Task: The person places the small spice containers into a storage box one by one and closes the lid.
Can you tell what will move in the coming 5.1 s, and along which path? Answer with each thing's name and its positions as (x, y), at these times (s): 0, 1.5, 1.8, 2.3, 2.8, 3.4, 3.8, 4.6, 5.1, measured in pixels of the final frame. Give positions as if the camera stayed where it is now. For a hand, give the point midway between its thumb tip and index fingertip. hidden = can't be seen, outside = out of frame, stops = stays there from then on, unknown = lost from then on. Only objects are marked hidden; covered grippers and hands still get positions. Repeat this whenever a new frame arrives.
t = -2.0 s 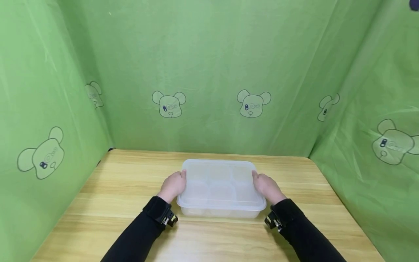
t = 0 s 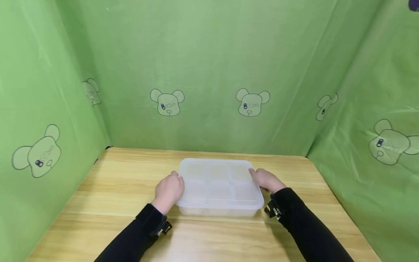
left hand: (189, 176) (189, 191) (188, 189) (189, 185) (188, 178) (187, 174) (187, 169) (190, 164) (193, 162)
right hand: (262, 174) (259, 164) (261, 165) (264, 169) (266, 172) (268, 176) (269, 180) (270, 187) (269, 194)

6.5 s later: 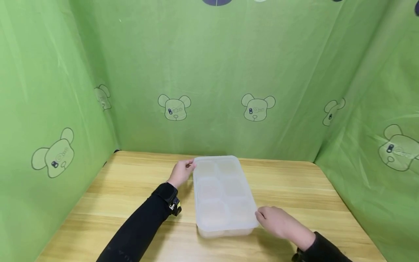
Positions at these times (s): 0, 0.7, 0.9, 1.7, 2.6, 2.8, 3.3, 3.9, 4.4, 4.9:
left hand: (205, 161) (207, 160) (207, 160) (206, 164) (206, 176) (204, 174) (203, 171) (204, 172) (207, 177) (206, 176)
right hand: (269, 216) (265, 218) (265, 219) (265, 212) (256, 184) (255, 179) stops

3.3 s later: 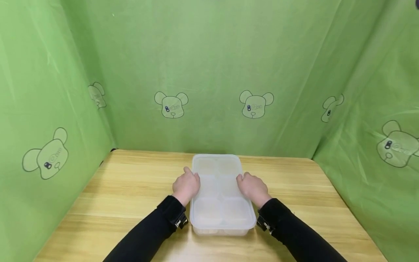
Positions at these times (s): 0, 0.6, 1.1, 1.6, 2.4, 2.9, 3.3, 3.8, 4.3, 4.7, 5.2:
left hand: (201, 170) (202, 171) (205, 175) (204, 174) (204, 174) (204, 175) (202, 177) (200, 194) (200, 217) (200, 223) (200, 223)
right hand: (253, 175) (253, 177) (252, 178) (252, 178) (252, 178) (253, 178) (253, 177) (252, 170) (249, 161) stops

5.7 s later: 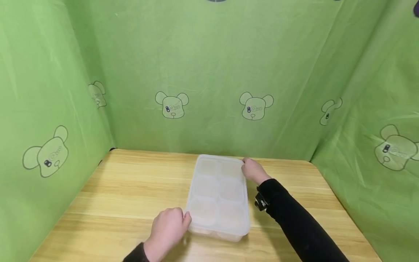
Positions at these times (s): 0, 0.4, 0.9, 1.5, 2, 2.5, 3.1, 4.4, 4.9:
left hand: (196, 218) (191, 212) (188, 202) (189, 191) (189, 180) (190, 172) (192, 169) (190, 190) (190, 189)
right hand: (253, 162) (258, 167) (264, 172) (272, 182) (274, 190) (276, 199) (275, 207) (272, 199) (273, 199)

